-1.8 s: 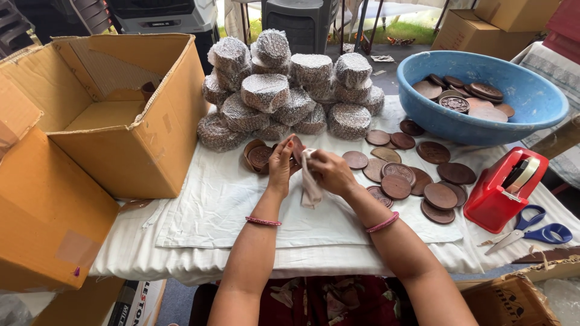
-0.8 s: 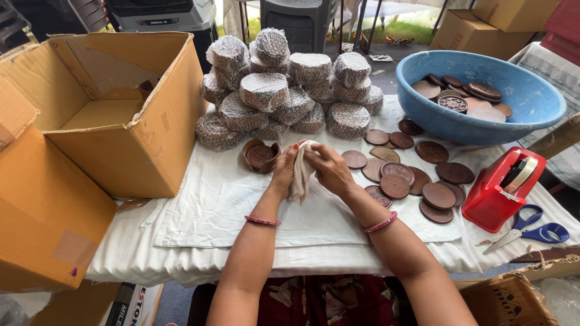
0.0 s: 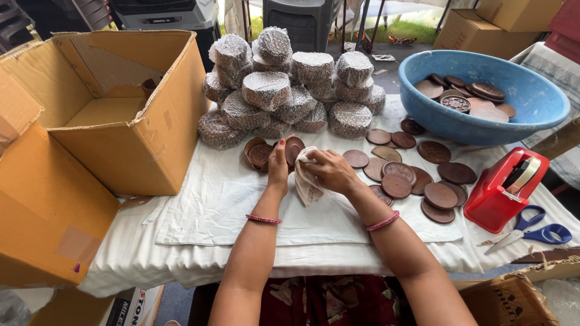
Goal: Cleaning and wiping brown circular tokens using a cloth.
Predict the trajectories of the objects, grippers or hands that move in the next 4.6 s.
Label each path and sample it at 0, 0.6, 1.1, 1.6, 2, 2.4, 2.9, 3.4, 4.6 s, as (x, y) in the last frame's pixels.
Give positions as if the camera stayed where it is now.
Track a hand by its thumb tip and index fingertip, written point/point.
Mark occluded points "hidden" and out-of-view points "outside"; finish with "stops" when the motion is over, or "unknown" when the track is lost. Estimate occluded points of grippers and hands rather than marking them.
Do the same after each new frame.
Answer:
brown wooden disc: (293, 150) (291, 150) (294, 152) (294, 151) (297, 152) (301, 149) (302, 150) (305, 149) (308, 156)
small off-white wiping cloth: (306, 177) (307, 178) (308, 179) (307, 178) (306, 177) (307, 172) (305, 173) (314, 162) (317, 167)
left hand: (280, 140)/(294, 139) (275, 140)/(290, 140) (281, 141)/(294, 151) (277, 143)/(286, 139) (285, 142)/(300, 152) (293, 144)/(308, 149) (291, 144)/(307, 155) (302, 148)/(311, 148) (306, 155)/(307, 148)
right hand: (309, 174)/(300, 165) (306, 175)/(302, 162) (309, 174)/(303, 163) (309, 173)/(302, 161) (305, 178)/(297, 167) (304, 175)/(300, 160) (302, 176)/(296, 166) (318, 151)/(319, 145) (321, 156)/(319, 147)

